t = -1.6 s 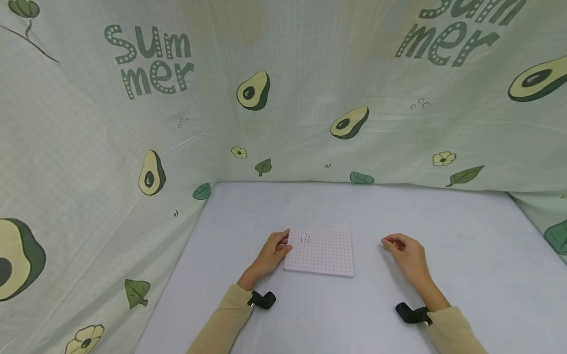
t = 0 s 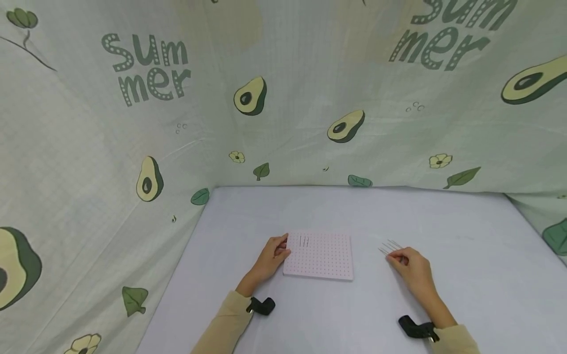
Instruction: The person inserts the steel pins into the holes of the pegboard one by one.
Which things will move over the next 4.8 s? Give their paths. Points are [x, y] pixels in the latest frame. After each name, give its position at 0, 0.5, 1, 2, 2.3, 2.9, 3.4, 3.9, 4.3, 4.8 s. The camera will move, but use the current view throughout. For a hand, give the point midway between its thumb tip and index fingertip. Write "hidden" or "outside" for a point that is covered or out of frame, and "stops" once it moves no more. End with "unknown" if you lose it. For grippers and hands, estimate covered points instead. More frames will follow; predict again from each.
thin steel pin: [386, 255] [386, 255] [384, 256] [385, 246] [377, 245] [362, 242] [343, 238] [327, 238] [316, 241] [312, 242]
right hand: [394, 261] [394, 262] [394, 262] [391, 252] [384, 250] [366, 243] [349, 238] [331, 240] [319, 243] [315, 244]

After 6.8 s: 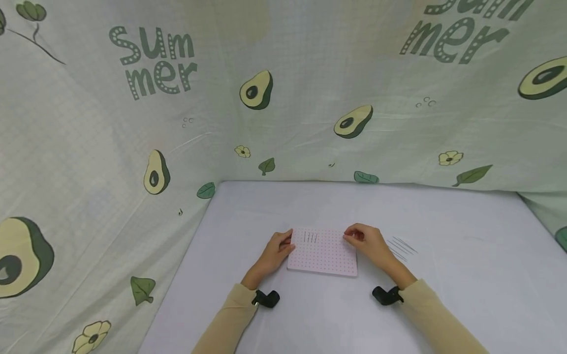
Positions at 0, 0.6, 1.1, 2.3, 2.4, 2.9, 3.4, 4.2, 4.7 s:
right hand: [348, 240] [373, 241] [389, 247] [398, 255] stops

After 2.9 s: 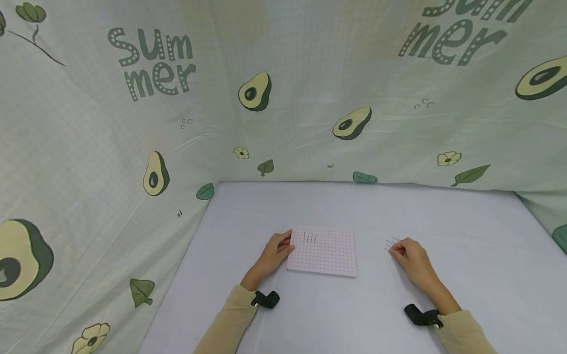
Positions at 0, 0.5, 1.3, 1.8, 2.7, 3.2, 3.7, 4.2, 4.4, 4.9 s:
thin steel pin: [392, 252] [392, 252] [393, 253] [392, 251] [374, 246] [355, 239] [337, 237] [325, 237] [323, 238] [320, 239]
right hand: [398, 254] [399, 256] [401, 258] [399, 255] [378, 249] [358, 243] [342, 240] [329, 239] [327, 239] [323, 241]

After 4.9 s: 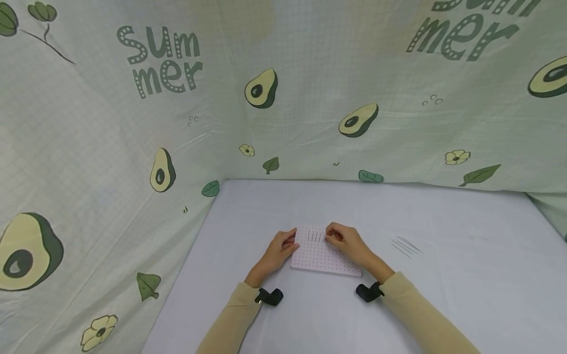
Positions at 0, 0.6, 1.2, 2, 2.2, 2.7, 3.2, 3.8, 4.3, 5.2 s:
right hand: [328, 239] [326, 243] [337, 242] [368, 239] [375, 240] [395, 244] [407, 248] [407, 250] stops

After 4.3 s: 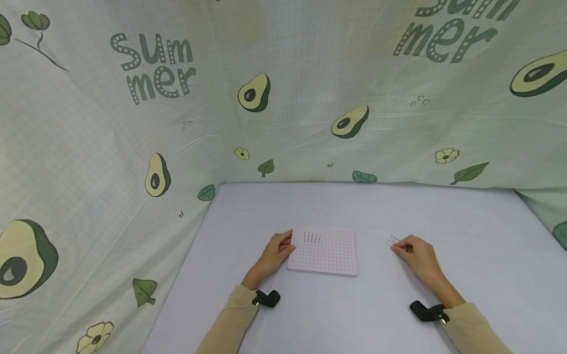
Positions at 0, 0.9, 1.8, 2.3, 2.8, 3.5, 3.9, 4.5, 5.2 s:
thin steel pin: [394, 246] [393, 247] [378, 231] [356, 230] [333, 235] [325, 236] stops
right hand: [400, 251] [400, 250] [385, 232] [360, 229] [336, 235] [328, 238] [327, 239] [327, 240] [348, 237]

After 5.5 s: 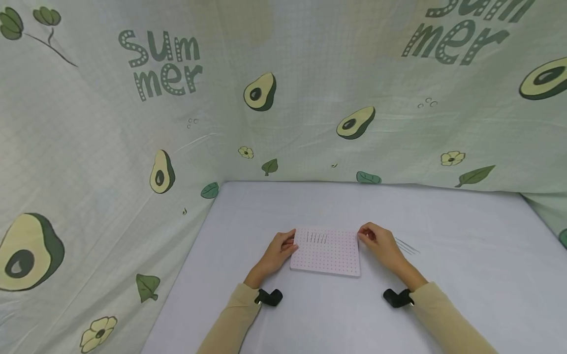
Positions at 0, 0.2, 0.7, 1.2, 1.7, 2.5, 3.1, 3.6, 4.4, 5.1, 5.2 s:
thin steel pin: [401, 247] [401, 247] [401, 247] [401, 247] [401, 247] [399, 246] [399, 247] [398, 245] [394, 234] [367, 231] [363, 231]
right hand: [363, 237] [372, 235] [391, 236] [403, 242] [405, 247] [406, 250] [406, 251] [405, 249] [400, 235] [372, 232] [368, 232]

